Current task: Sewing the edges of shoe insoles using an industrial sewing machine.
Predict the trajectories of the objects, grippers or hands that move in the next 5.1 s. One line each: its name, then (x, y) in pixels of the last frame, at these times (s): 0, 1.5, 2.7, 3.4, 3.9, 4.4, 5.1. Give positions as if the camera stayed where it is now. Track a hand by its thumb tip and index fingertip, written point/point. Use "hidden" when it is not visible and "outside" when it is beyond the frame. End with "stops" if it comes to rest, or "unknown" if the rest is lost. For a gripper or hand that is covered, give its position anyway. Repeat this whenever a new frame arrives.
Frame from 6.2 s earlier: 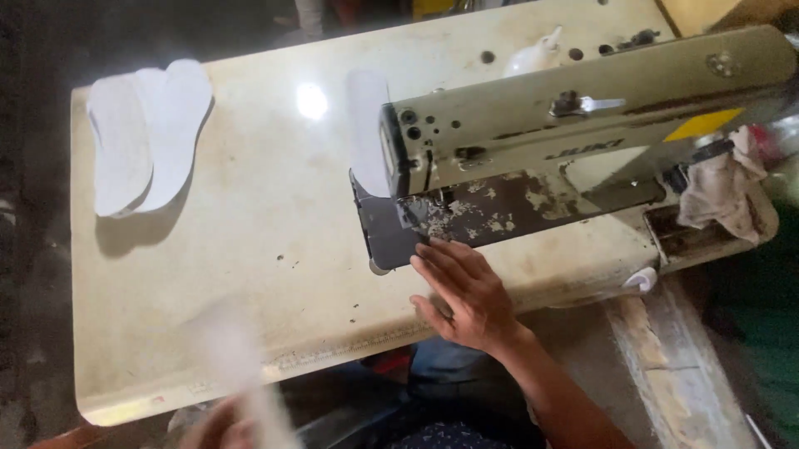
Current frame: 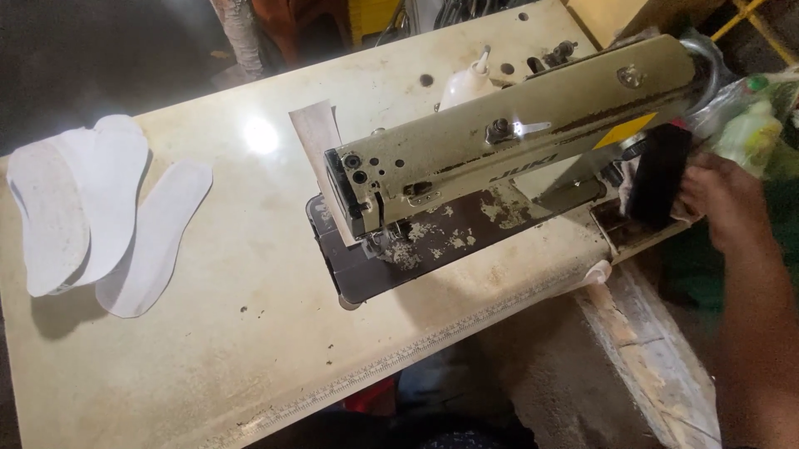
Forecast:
beige fabric strip: (323, 168) (323, 168) (323, 168) (323, 168) (323, 168) (316, 152) (168, 195)
black smartphone: (659, 175) hidden (635, 193) (635, 193) hidden hidden hidden
white insole: hidden hidden outside (409, 337) (403, 311) (383, 303) (371, 291)
right hand: (693, 171)/(696, 160) (545, 240)/(561, 236) (461, 283)/(459, 258) (434, 354)/(419, 325) (426, 356)/(405, 314) (404, 326)/(391, 312) (407, 318)/(385, 305)

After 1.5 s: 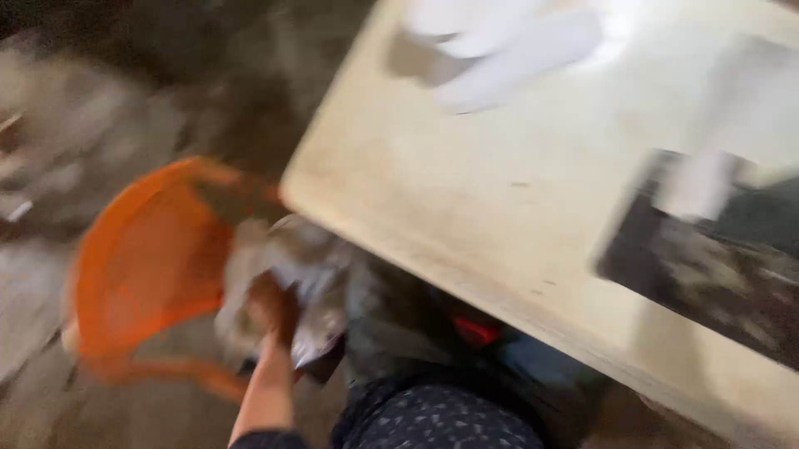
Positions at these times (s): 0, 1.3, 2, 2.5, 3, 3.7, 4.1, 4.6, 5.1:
beige fabric strip: (724, 131) (724, 131) (724, 131) (724, 131) (736, 122) (598, 44) (561, 36) (553, 62) (553, 62)
white insole: hidden (328, 239) (645, 365) (663, 342) (646, 314) (650, 295) (656, 281) (668, 266) (679, 253)
left hand: (297, 285)/(274, 282) (307, 221)/(303, 232) (635, 333)/(637, 308) (643, 304)/(642, 276) (681, 197)/(696, 170) (513, 91)/(519, 91) (499, 99)/(511, 73) (629, 376)/(659, 316) (626, 339)/(649, 310)
right hand: (786, 412)/outside (745, 382)/(792, 369) (651, 403)/(686, 377) (647, 397)/(680, 353) (640, 350)/(652, 331) (660, 351)/(651, 319) (666, 358)/(653, 306) (675, 350)/(667, 310) outside

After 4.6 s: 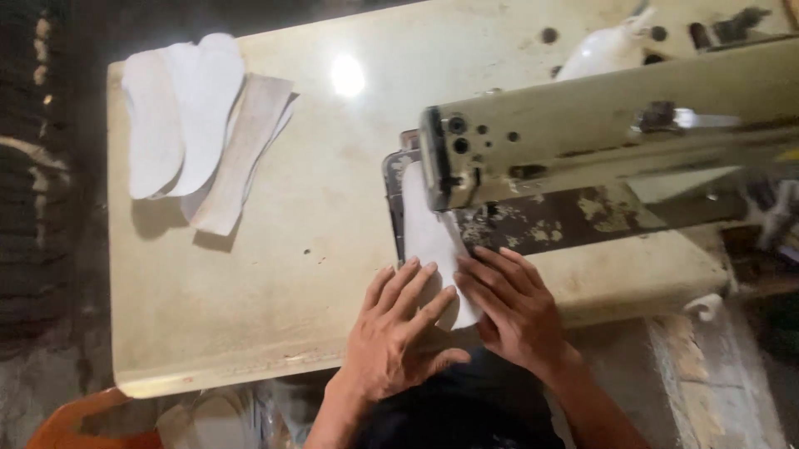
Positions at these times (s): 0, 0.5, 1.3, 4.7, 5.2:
white insole: (433, 243) (431, 225) (421, 213) (410, 121) (410, 121)
left hand: (465, 348)/(450, 287) (458, 312)/(448, 284) (442, 296)/(438, 266) (249, 437)/(226, 437) (247, 445)/outside
right hand: (480, 302)/(457, 275) (790, 236)/outside outside (615, 301)/(632, 275) unknown

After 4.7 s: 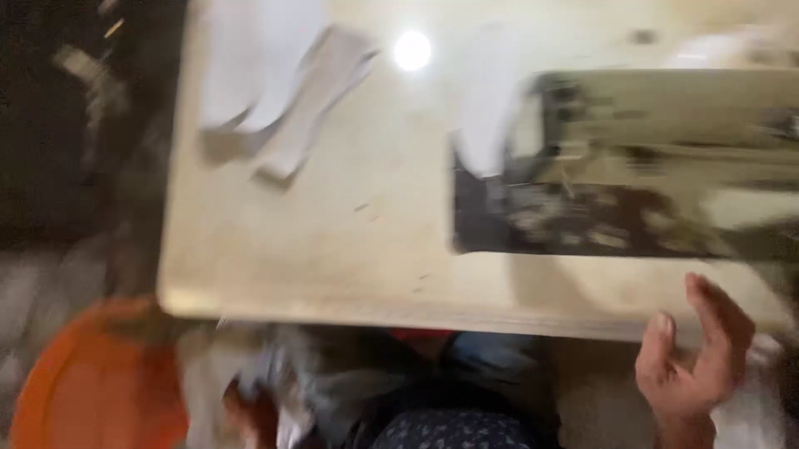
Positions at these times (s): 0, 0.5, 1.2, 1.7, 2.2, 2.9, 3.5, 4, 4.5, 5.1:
white insole: (487, 100) (487, 100) (487, 100) (487, 100) (487, 100) (477, 78) (287, 18) (279, 61) stops
white insole: hidden hidden (203, 372) (451, 310) (504, 285) (510, 269) (499, 240) (489, 225) (517, 225) (493, 197)
left hand: (256, 380)/(235, 374) (253, 386)/(230, 385) (211, 383)/(190, 391) (436, 322)/(439, 304) (478, 281)/(485, 259) (444, 92)/(444, 96) (273, 44)/(266, 28) (118, 263)/(82, 257) (254, 385)/(225, 381) (233, 367)/(230, 361)

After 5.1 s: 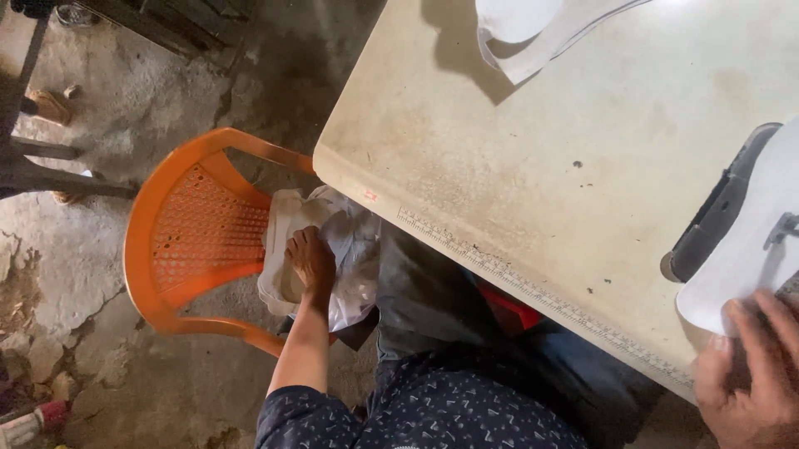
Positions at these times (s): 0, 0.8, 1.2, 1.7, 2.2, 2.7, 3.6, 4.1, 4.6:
white insole: (759, 237) outside outside outside outside outside outside outside outside
white insole: (303, 256) (292, 242) (510, 302) (759, 403) (765, 355) (780, 325) (788, 266) (732, 217) (725, 238)
left hand: (316, 241)/(315, 235) (268, 233)/(258, 230) (463, 261)/(466, 242) (660, 350)/(701, 336) (683, 302)/(724, 286) outside outside (406, 90)/(383, 33) (323, 263)/(299, 247)

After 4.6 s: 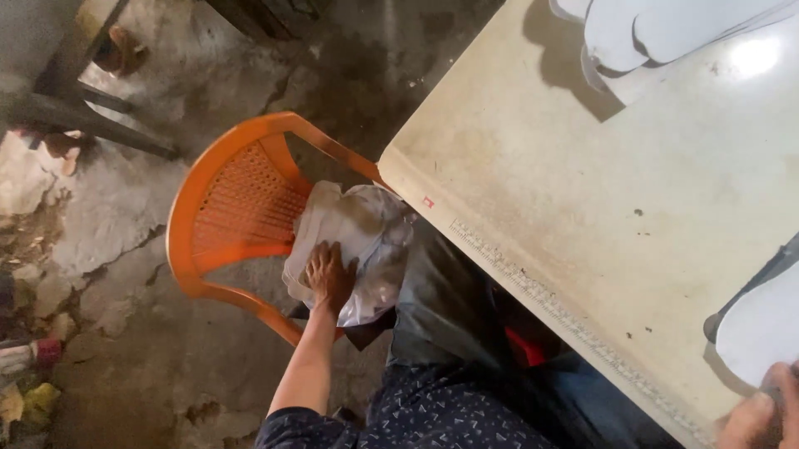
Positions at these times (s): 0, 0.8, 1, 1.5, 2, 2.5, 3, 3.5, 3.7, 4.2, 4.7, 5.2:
white insole: (772, 318) outside outside outside outside outside outside outside outside (755, 159) (689, 9) (689, 9)
white insole: hidden (351, 240) (307, 193) (651, 390) (731, 417) (752, 394) (762, 371) (753, 313) (766, 305) outside outside (770, 322)
left hand: (353, 260)/(333, 240) (324, 244)/(322, 239) (308, 216)/(306, 215) (641, 380)/(645, 313) (730, 413)/(732, 376) (748, 397)/(757, 360) outside outside (798, 192)/(798, 127) (707, 137)/(760, 112) outside (373, 256)/(347, 233)
right hand: (764, 400)/(782, 372) (776, 390)/(798, 370) (781, 400)/outside (789, 426)/outside (776, 428)/outside (775, 423)/outside (794, 448)/(773, 385) (725, 375)/(715, 361) (712, 389)/(719, 361) (782, 403)/(788, 381) (765, 394)/outside (717, 397)/(728, 394)

